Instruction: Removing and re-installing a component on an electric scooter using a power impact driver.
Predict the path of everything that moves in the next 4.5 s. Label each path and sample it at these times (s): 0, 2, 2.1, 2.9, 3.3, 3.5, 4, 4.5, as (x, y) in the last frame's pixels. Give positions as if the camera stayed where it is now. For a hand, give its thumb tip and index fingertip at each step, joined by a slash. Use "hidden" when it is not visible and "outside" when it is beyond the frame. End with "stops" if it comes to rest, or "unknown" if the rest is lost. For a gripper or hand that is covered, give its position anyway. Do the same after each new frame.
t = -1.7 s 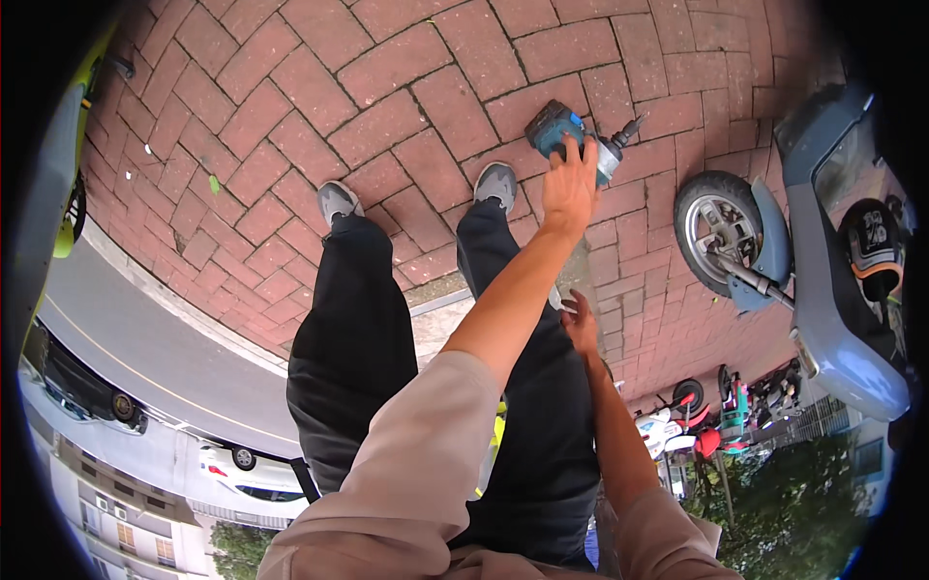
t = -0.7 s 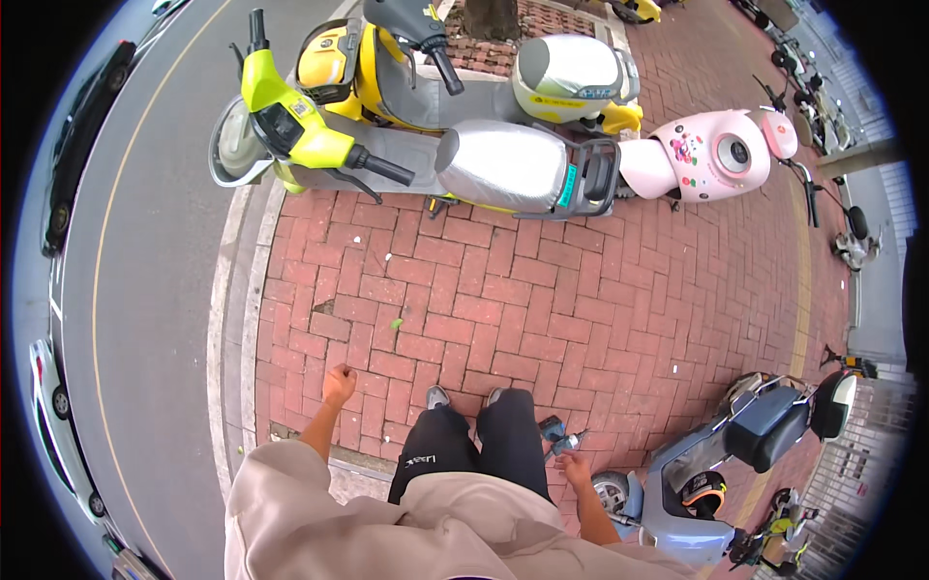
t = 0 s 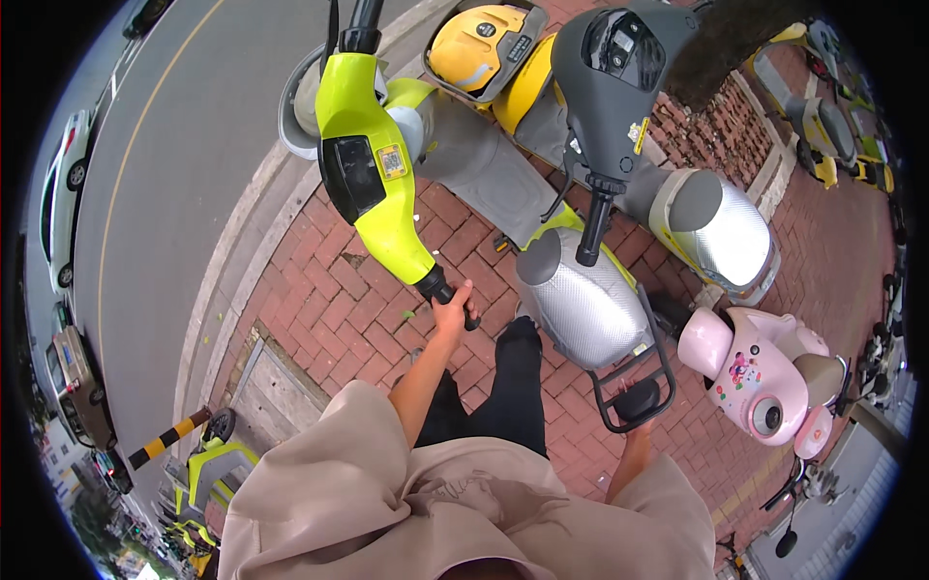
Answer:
lime-green electric scooter with silver seat: (525, 229) (405, 353) (372, 365) (320, 400) (315, 406) (318, 410) (326, 412) (345, 411)
left hand: (468, 281)/(464, 291) (369, 462)/(373, 467) (330, 466)/(336, 471) (309, 490)/(305, 492) (293, 475)/(290, 478) (298, 486)/(292, 487) (275, 468)/(268, 473) (281, 443)/(285, 445)
right hand: (655, 379)/(640, 374) (608, 464)/(591, 469) (578, 410)/(560, 416) (452, 476)/(450, 469) (442, 457)/(442, 450) (442, 479)/(440, 474) (423, 530)/(422, 525) (461, 515)/(464, 511)

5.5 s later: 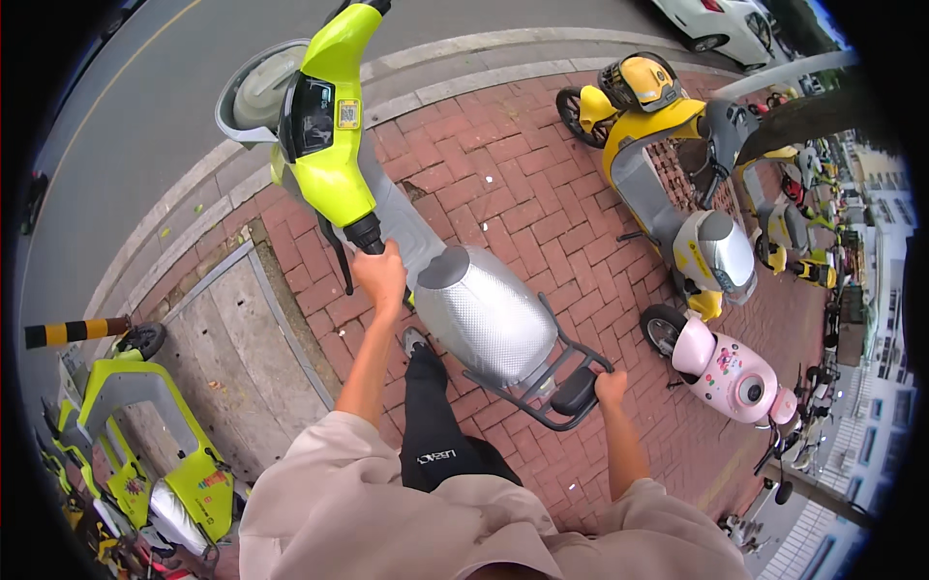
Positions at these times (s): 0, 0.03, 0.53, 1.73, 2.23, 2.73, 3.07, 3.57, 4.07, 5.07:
lime-green electric scooter with silver seat: (428, 261) (429, 261) (435, 265) (489, 236) (498, 260) (468, 255) (493, 241) (484, 233) stops
left hand: (385, 247)/(384, 258) (387, 243)/(386, 255) (396, 234)/(389, 240) (562, 100)/(553, 103) (583, 116)/(578, 117) (585, 143)/(572, 139) (608, 168)/(595, 153) (396, 353)/(393, 347) (322, 366)/(318, 371) (525, 417)/(521, 404)
right hand: (601, 374)/(599, 371) (603, 372)/(601, 369) (611, 364)/(608, 361) (639, 230)/(633, 223) (624, 258)/(617, 257) (621, 249)/(611, 252) (647, 237)/(645, 242) (664, 417)/(665, 425) (482, 548)/(485, 550) (455, 467)/(459, 474)

